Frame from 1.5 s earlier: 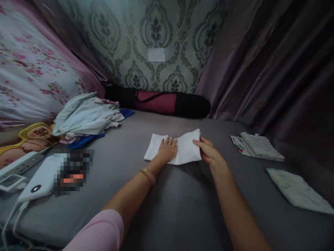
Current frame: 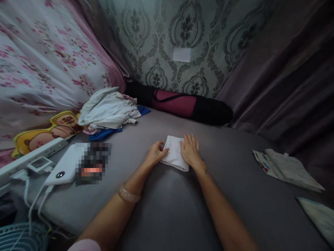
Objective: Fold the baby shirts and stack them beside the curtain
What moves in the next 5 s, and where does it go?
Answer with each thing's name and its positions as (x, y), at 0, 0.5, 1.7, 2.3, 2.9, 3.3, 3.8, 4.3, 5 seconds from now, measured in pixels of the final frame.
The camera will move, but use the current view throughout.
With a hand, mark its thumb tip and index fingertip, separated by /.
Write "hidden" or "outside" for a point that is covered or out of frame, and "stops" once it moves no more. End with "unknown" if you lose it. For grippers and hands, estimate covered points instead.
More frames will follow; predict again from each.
plain white folded baby shirt: (176, 153) (175, 152) (178, 152) (178, 152) (178, 152) (179, 153) (178, 136) (186, 144) (182, 148)
left hand: (167, 149)/(164, 145) (166, 149)/(165, 146) (159, 144)/(160, 144) (163, 152)/(163, 150) (170, 149)/(165, 151) (175, 148)/(169, 150) (179, 131)/(174, 123) (194, 146)/(192, 139) (202, 154)/(199, 145)
right hand: (182, 142)/(184, 135) (177, 144)/(182, 138) (165, 143)/(166, 138) (167, 139)/(168, 134) (196, 141)/(189, 140) (211, 144)/(204, 144) (215, 148)/(209, 147) stops

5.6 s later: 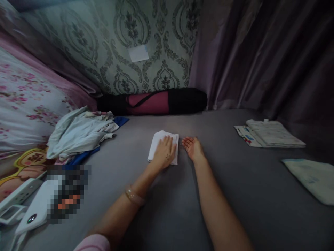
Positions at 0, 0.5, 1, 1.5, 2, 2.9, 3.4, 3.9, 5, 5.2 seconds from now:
plain white folded baby shirt: (163, 147) (166, 147) (165, 146) (165, 149) (164, 146) (163, 147) (163, 152) (174, 170) outside outside
left hand: (175, 145)/(172, 138) (162, 148)/(157, 141) (162, 159)/(153, 148) (153, 150)/(154, 150) (139, 146)/(145, 146) (155, 149)/(153, 150) (156, 147)/(161, 146) (168, 162)/(172, 157) (178, 168)/(179, 166) (179, 170)/(180, 166)
right hand: (195, 137)/(188, 137) (187, 132)/(182, 136) (151, 148)/(149, 145) (153, 138)/(155, 132) (148, 154)/(147, 146) (170, 146)/(178, 139) (172, 150)/(177, 142) (182, 164)/(183, 160) outside outside

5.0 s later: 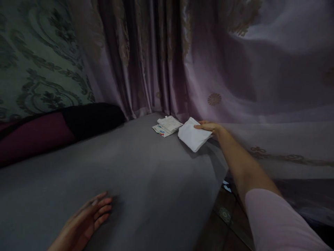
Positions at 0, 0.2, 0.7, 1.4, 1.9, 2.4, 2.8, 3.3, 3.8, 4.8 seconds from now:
left hand: (100, 202)/(106, 196) (102, 203)/(107, 196) (106, 203)/(108, 196) (103, 207)/(108, 198) (107, 200)/(109, 197) (103, 199)/(107, 199) outside unknown
right hand: (193, 128)/(192, 128) (194, 130)/(194, 130) (197, 131)/(198, 130) (182, 134)/(184, 130) (181, 133)/(183, 129) (121, 171)/(121, 163) (96, 194)/(98, 182) (94, 196)/(96, 184) (91, 196)/(95, 184) (55, 211)/(65, 176)

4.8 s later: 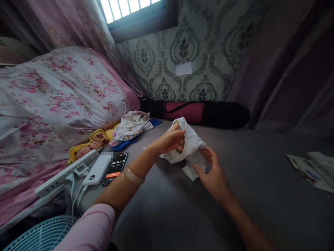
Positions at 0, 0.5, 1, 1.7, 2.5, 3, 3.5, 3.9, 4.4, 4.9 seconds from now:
white baby shirt with bear print: (187, 147) (196, 154) (208, 168) (207, 173) (215, 171) (215, 171) (216, 178) (220, 179) stops
left hand: (187, 131)/(186, 128) (197, 147)/(195, 140) (210, 148)/(208, 149) (206, 142)/(211, 150) (189, 162)/(190, 159) (183, 150)/(183, 149) (195, 156)/(197, 155) (205, 176)/(209, 172) (202, 178)/(202, 170) (208, 177)/(204, 168)
right hand: (198, 161)/(206, 147) (220, 152)/(219, 151) (232, 155)/(226, 150) (217, 155)/(211, 152) (234, 153)/(229, 152) (238, 156)/(234, 154) (237, 162)/(235, 163) stops

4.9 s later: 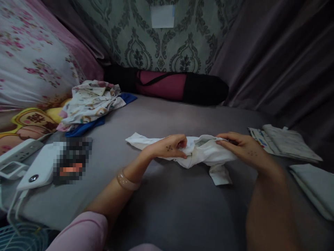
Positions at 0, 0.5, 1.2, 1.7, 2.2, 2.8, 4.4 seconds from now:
white baby shirt with bear print: (195, 151) (196, 152) (192, 134) (198, 120) (206, 124) (197, 116) (207, 101)
left hand: (187, 158)/(184, 148) (185, 151)/(188, 146) (174, 105)/(171, 112) (185, 54)/(174, 75) unknown
right hand: (218, 140)/(214, 140) (218, 141)/(213, 141) (227, 114)/(218, 120) (253, 75)/(238, 93) (246, 77)/(235, 95) (239, 71)/(232, 85) (256, 60)/(243, 73)

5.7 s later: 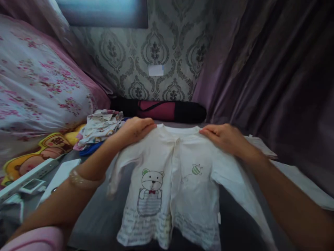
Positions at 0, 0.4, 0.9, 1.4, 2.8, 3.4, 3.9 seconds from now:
white baby shirt with bear print: (175, 183) (177, 181) (178, 168) (177, 169) (178, 164) (180, 166) (180, 167)
left hand: (155, 127)/(154, 128) (165, 142)/(163, 144) (166, 136)/(164, 138) (170, 136)/(168, 138) (194, 146)/(194, 143) (198, 149)/(195, 143) (203, 152)/(196, 143)

